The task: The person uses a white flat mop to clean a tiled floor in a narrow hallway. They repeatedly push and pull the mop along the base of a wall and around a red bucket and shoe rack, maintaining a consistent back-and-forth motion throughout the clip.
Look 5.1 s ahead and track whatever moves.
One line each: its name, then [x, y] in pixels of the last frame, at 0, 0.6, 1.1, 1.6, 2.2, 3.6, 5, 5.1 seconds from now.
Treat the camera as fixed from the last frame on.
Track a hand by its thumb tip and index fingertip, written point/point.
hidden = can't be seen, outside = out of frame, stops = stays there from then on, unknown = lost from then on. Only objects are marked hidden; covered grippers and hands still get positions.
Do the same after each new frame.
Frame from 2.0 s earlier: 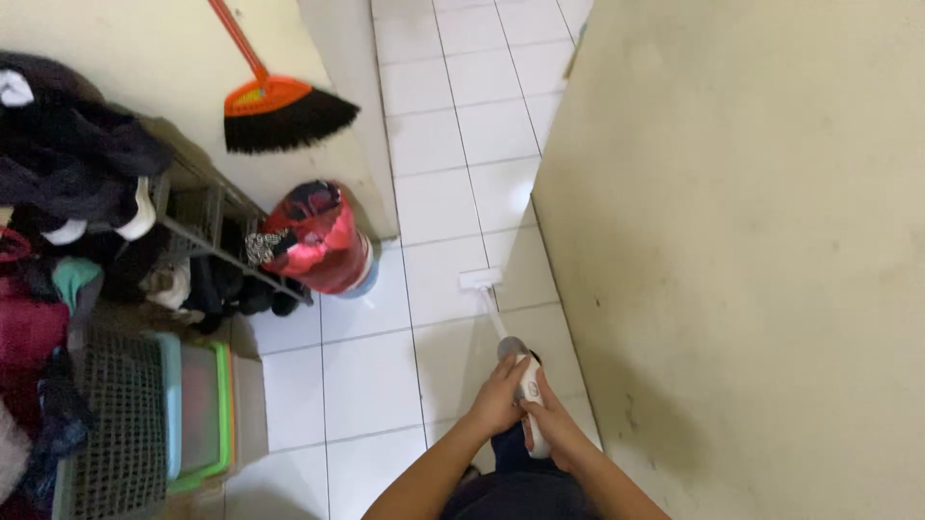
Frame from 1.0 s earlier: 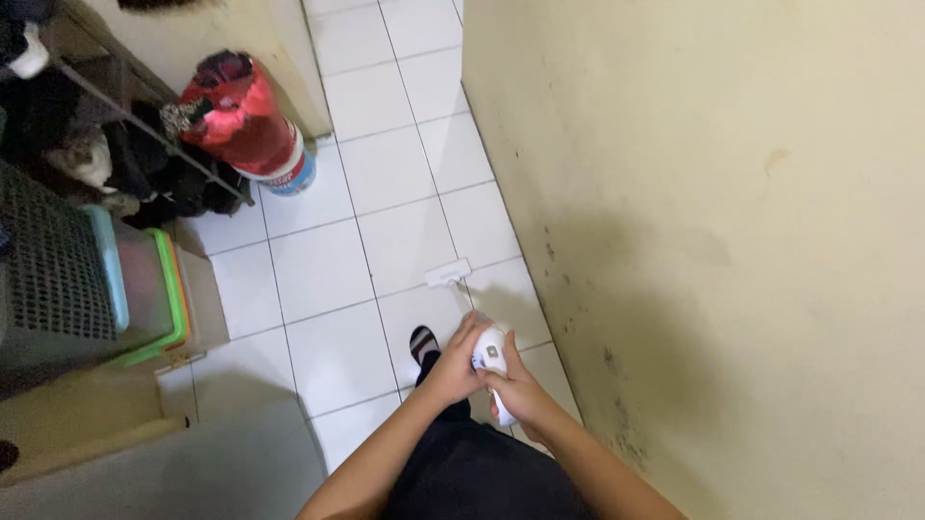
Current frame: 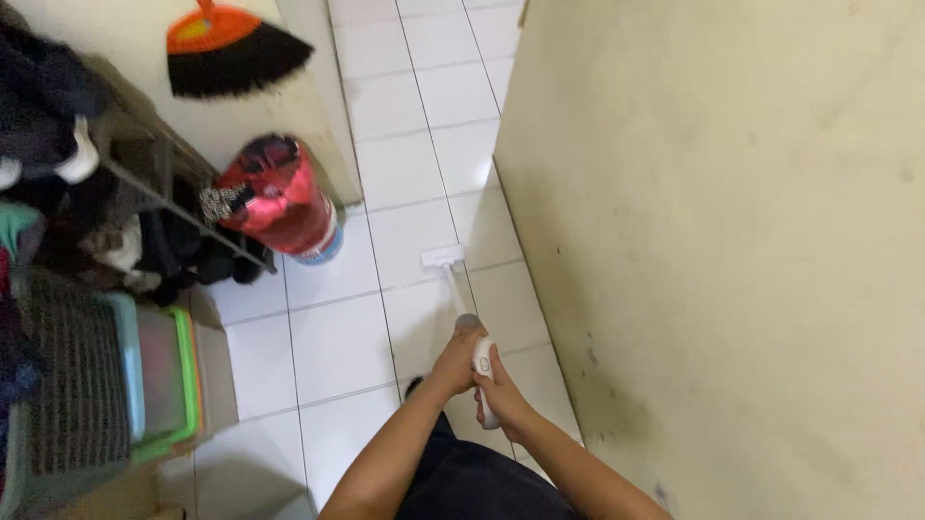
white flat mop with grey body: [467, 321] [435, 208] [440, 199] [448, 265] [482, 373] [425, 263] [475, 455] [469, 446]
left hand: [481, 370]/[486, 336] [443, 257]/[443, 218] [448, 255]/[455, 211] [464, 323]/[479, 287] [514, 422]/[519, 392] [437, 333]/[454, 302] [500, 502]/[513, 472] [498, 499]/[507, 467]
right hand: [478, 375]/[490, 342] [437, 238]/[453, 224] [445, 229]/[462, 219] [455, 311]/[472, 288] [493, 436]/[514, 394] [431, 325]/[449, 305] outside/[482, 494] outside/[485, 478]

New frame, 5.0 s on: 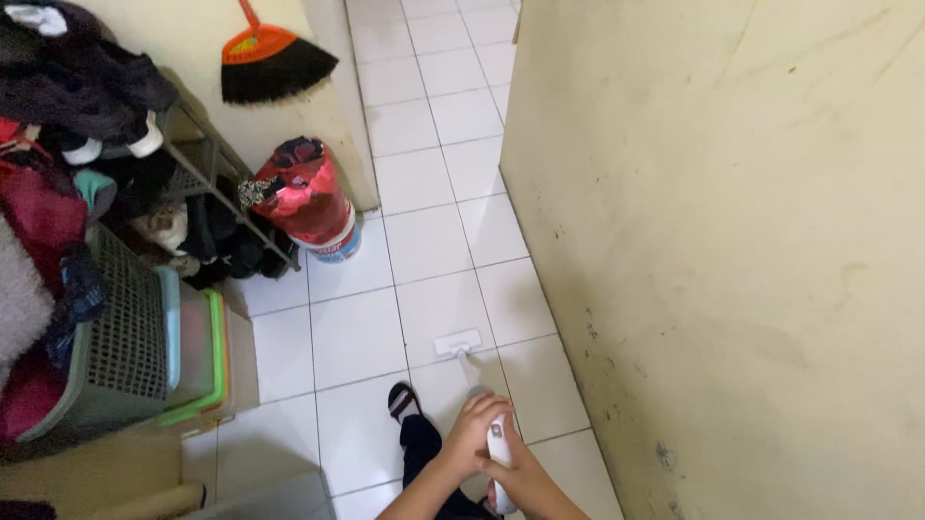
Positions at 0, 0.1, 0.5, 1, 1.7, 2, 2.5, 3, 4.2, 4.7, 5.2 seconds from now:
white flat mop with grey body: [478, 390] [473, 383] [456, 344] [428, 245] [442, 322] [446, 366] [431, 344] [415, 247] [442, 378] [432, 353] [407, 269]
left hand: [502, 437]/[513, 410] [500, 433]/[508, 404] [475, 397]/[483, 372] [448, 291]/[453, 270] [459, 382]/[472, 347] [466, 420]/[481, 384] [449, 399]/[461, 367] [426, 305]/[438, 274] [461, 432]/[469, 384] [453, 401]/[457, 364] [423, 322]/[431, 291]
right hand: [480, 465]/[485, 421] [477, 462]/[487, 409] [464, 415]/[479, 384] [435, 294]/[448, 281] [447, 387]/[467, 355] [452, 427]/[478, 391] [429, 406]/[450, 364] [415, 290]/[434, 279] [449, 435]/[474, 401] [442, 415]/[456, 381] [408, 312]/[423, 295]

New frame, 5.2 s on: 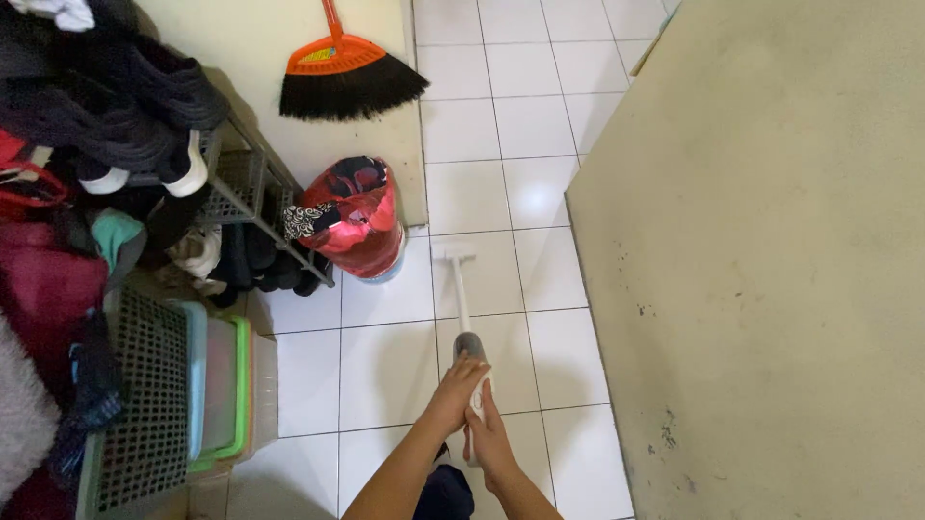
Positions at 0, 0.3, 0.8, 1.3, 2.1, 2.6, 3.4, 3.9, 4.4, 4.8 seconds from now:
white flat mop with grey body: [468, 341] [467, 334] [492, 465] outside [457, 356] [453, 345] [480, 510] [463, 476] [441, 336] [431, 323]
left hand: [476, 402]/[490, 366] [468, 396]/[489, 360] outside/[526, 489] outside [468, 411]/[481, 383] [457, 405]/[473, 372] outside outside/[495, 498] [458, 394]/[468, 361] [450, 352]/[444, 334]
right hand: [472, 409]/[486, 381] [468, 399]/[485, 373] outside/[527, 507] outside [460, 425]/[476, 396] [451, 415]/[471, 388] outside outside/[493, 505] [446, 393]/[463, 369] [432, 381]/[451, 360]

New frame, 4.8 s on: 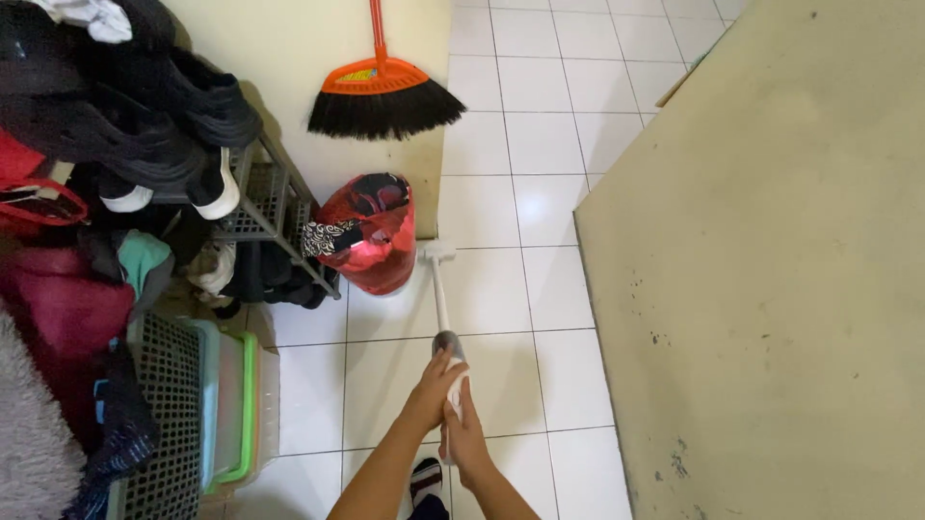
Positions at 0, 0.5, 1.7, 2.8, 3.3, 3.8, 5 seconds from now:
white flat mop with grey body: [445, 339] [465, 453] [406, 478] outside outside [346, 454] outside
left hand: [463, 369]/[455, 350] [485, 480]/[477, 458] [435, 497]/[429, 473] outside outside [388, 501]/[389, 458] outside
right hand: [449, 402]/[465, 378] outside/[491, 494] outside/[438, 512] outside outside outside/[390, 483] outside

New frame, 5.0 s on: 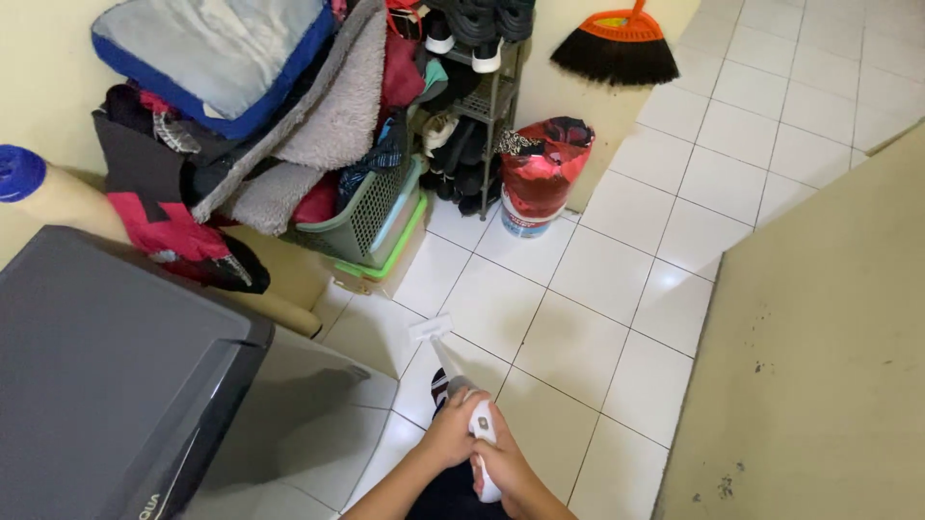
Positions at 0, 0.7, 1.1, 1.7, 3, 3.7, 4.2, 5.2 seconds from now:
white flat mop with grey body: [458, 383] [438, 295] [452, 285] [501, 386] [537, 299] [561, 243] [543, 295] [501, 462]
left hand: [478, 441]/[487, 395] [443, 342]/[463, 321] [459, 330]/[476, 308] [490, 440]/[516, 407] [530, 342]/[543, 324] [547, 277]/[561, 259] [530, 340]/[547, 319] [490, 508]/[510, 486]
right hand: [475, 447]/[492, 405] [442, 339]/[459, 327] [454, 328]/[472, 316] [484, 449]/[510, 408] [511, 332]/[539, 327] [542, 267]/[563, 260] [527, 323]/[547, 317] outside/[502, 503]

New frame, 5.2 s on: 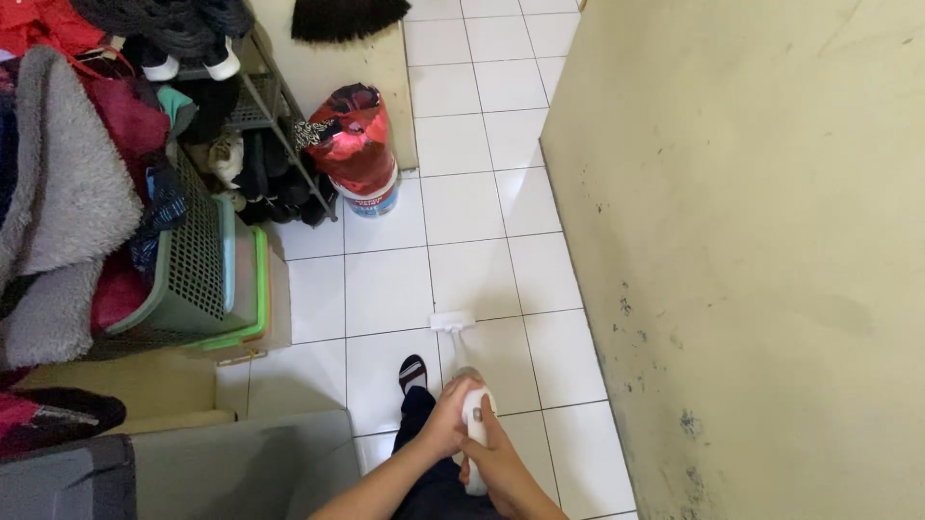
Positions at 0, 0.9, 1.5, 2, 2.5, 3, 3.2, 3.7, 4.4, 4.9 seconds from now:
white flat mop with grey body: [465, 373] [431, 210] [455, 252] [478, 353] [478, 304] [457, 199] [459, 199] [495, 284] [506, 290] [479, 207]
left hand: [479, 414]/[484, 387] [432, 226]/[441, 231] [463, 305]/[474, 272] [494, 400]/[502, 364] [490, 341]/[497, 321] [464, 251]/[474, 221] [463, 256]/[476, 224] [513, 342]/[516, 302] [520, 347]/[525, 305] [484, 265]/[492, 231]
right hand: [460, 441]/[484, 403] [425, 257]/[440, 239] [454, 300]/[470, 284] [476, 412]/[497, 380] [472, 362]/[489, 336] [456, 237]/[468, 220] [458, 233]/[469, 216] [505, 335]/[514, 313] [514, 345]/[528, 318] [482, 244]/[495, 232]

